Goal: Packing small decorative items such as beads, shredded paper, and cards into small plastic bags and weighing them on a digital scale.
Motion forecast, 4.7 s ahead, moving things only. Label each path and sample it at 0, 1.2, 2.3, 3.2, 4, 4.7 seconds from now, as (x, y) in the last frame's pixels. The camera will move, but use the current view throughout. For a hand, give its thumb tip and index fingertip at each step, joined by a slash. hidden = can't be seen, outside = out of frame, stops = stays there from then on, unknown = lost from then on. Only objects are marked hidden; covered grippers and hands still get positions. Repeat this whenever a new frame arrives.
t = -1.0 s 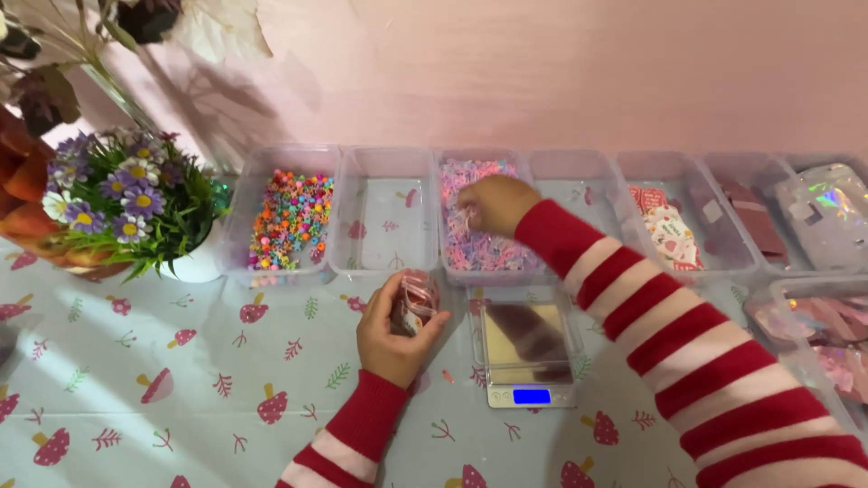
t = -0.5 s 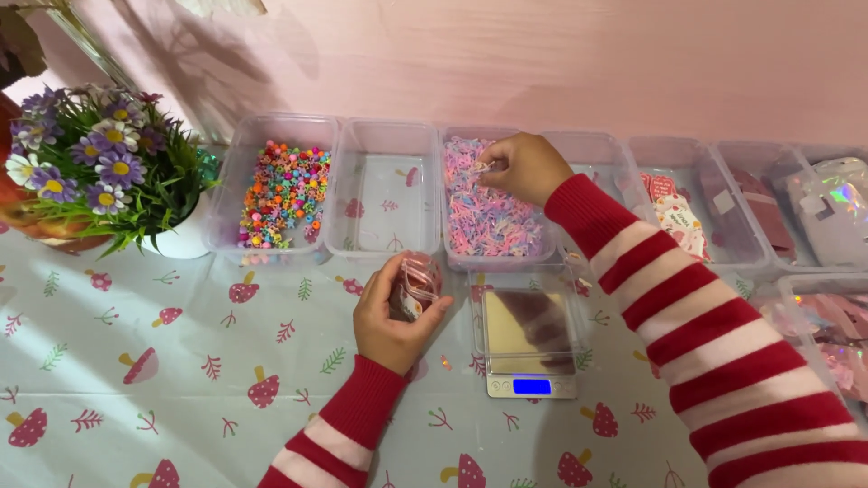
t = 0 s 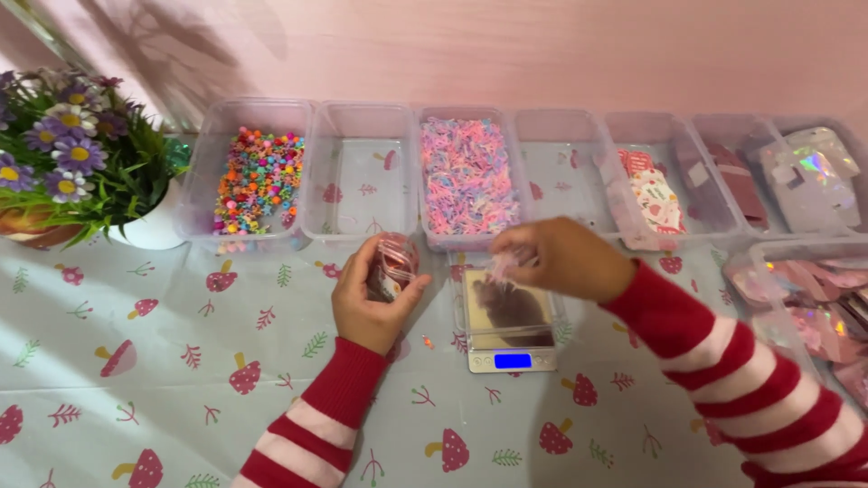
bunch of pastel shredded paper: (503, 264) (494, 297) stops
right hand: (514, 273)/(495, 250) (564, 238)/(557, 222) (492, 257)/(478, 247) (577, 254)/(568, 248) (578, 273)/(574, 269) (481, 199)/(474, 175)

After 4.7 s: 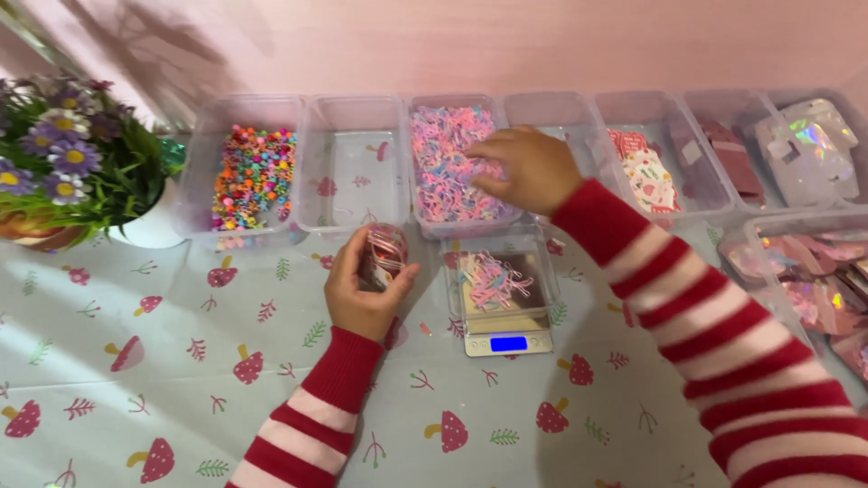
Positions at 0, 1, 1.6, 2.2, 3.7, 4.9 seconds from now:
right hand: (477, 183)/(469, 160) (458, 160)/(451, 152) (469, 193)/(462, 186) (604, 272)/(597, 262) (505, 284)/(504, 259) (496, 250)/(488, 245)

